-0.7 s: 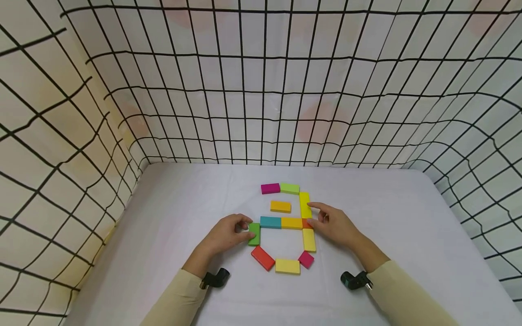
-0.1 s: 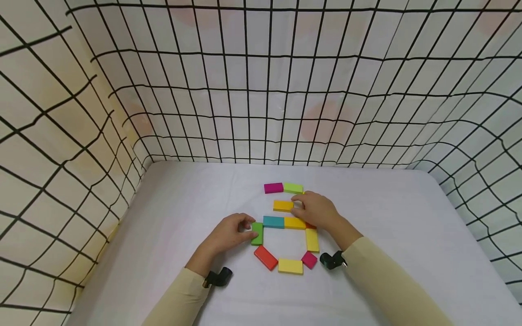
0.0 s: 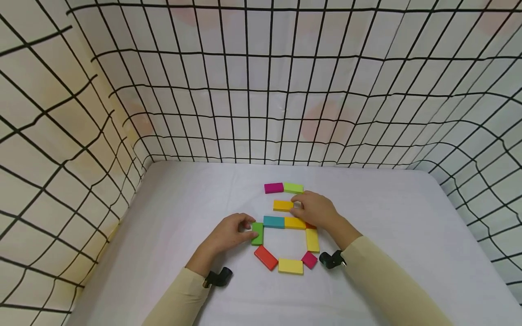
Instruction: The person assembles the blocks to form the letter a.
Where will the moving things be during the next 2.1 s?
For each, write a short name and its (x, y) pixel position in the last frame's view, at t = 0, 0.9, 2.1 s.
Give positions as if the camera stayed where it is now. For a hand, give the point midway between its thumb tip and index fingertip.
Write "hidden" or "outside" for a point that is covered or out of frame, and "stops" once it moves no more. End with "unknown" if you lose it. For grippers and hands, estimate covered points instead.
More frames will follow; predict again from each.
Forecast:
orange-yellow rectangular block: (283, 206) (298, 219) (329, 271)
right hand: (294, 208) (310, 226) (338, 280)

